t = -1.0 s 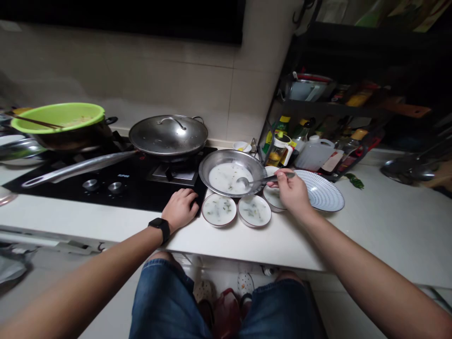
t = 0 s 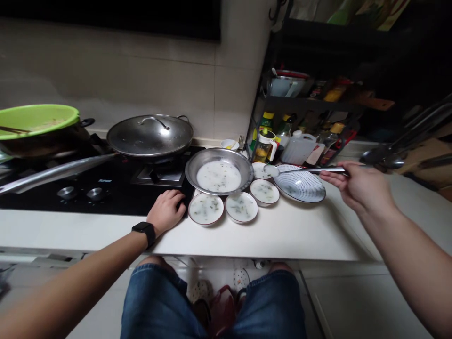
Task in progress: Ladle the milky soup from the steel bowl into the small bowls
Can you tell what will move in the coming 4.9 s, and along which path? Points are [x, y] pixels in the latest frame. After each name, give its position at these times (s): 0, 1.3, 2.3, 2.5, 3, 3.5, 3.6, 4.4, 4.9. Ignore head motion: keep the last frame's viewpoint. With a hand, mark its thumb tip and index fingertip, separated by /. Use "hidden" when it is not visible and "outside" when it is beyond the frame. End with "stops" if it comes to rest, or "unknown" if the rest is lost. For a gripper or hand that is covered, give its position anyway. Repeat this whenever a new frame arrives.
long-handled steel ladle: [305, 169] [249, 175] [326, 174] [331, 183] [320, 178] [248, 175] [247, 177] [297, 171] [333, 187]
right hand: [340, 165]/[341, 162] [257, 168]/[258, 170] [354, 169]/[354, 168] [360, 173]/[356, 179] [339, 188]/[326, 184] [256, 167]/[256, 171] [258, 166]/[258, 170] [323, 164]/[324, 164] [356, 183]/[351, 186]

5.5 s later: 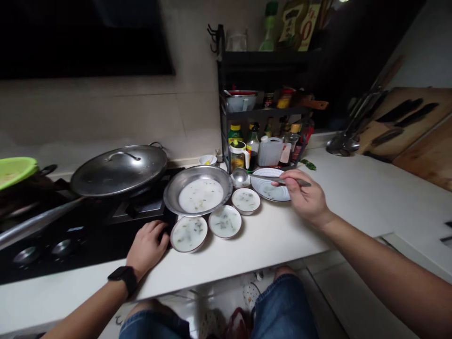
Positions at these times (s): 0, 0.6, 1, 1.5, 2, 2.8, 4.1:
long-handled steel ladle: [268, 179] [228, 189] [234, 182] [283, 173] [300, 183] [221, 185] [291, 175]
right hand: [286, 180]/[278, 180] [239, 174]/[241, 179] [248, 171]/[250, 171] [304, 166]/[305, 165] [314, 183]/[309, 185] [227, 178]/[226, 181] [311, 165]/[314, 165]

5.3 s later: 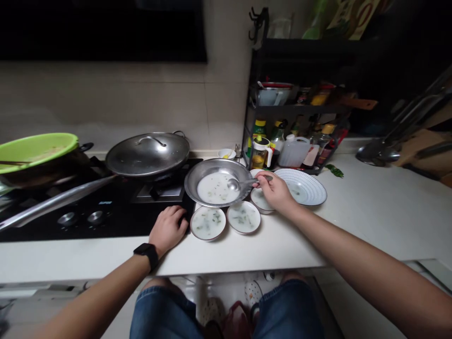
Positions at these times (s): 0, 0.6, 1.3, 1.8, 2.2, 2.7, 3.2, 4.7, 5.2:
long-handled steel ladle: [250, 182] [250, 183] [325, 181] [319, 193] [270, 179] [249, 184] [269, 176] [251, 177] [244, 189]
right hand: [258, 176]/[257, 179] [267, 172]/[269, 171] [349, 172]/[350, 174] [333, 207]/[324, 204] [281, 181]/[277, 182] [260, 172]/[262, 175] [289, 167]/[292, 167] [259, 173]/[256, 174] [261, 175]/[260, 176]

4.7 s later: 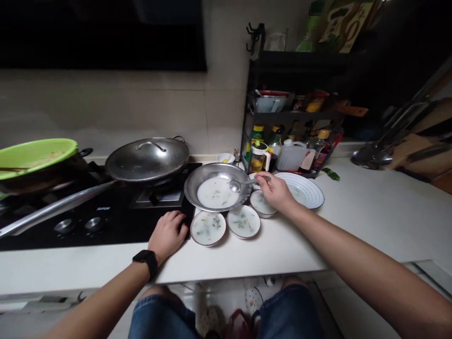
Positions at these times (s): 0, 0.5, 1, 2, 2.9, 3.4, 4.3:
long-handled steel ladle: [251, 182] [244, 193] [279, 176] [313, 185] [248, 190] [287, 177] [315, 186]
right hand: [258, 178]/[255, 179] [260, 179]/[259, 180] [298, 165]/[300, 167] [329, 195]/[318, 191] [262, 174]/[264, 179] [307, 166]/[309, 167] [330, 197]/[320, 193]

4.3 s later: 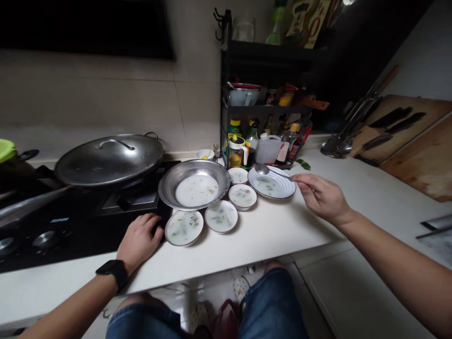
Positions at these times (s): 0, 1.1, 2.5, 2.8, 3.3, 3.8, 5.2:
long-handled steel ladle: [284, 176] [226, 182] [241, 174] [226, 179] [229, 181] [280, 171] [220, 189]
right hand: [297, 186]/[288, 182] [241, 168]/[243, 170] [254, 173]/[249, 174] [233, 172]/[231, 174] [242, 169]/[244, 171] [300, 161]/[300, 161] [233, 175]/[232, 176]

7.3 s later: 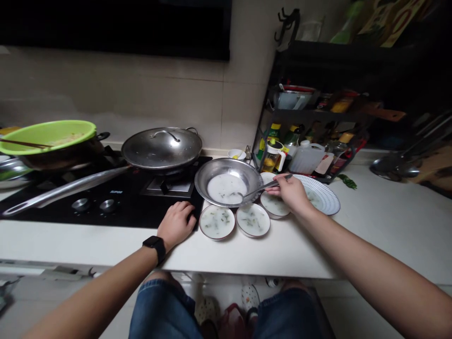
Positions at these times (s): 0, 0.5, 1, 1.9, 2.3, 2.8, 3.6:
long-handled steel ladle: [261, 187] [274, 180] [344, 188] [261, 181] [253, 193] [290, 179] [340, 195]
right hand: [275, 177]/[274, 178] [298, 171]/[297, 170] [373, 180]/[369, 182] [265, 181]/[262, 181] [270, 179]/[272, 180] [314, 170]/[312, 170] [345, 200]/[336, 197]

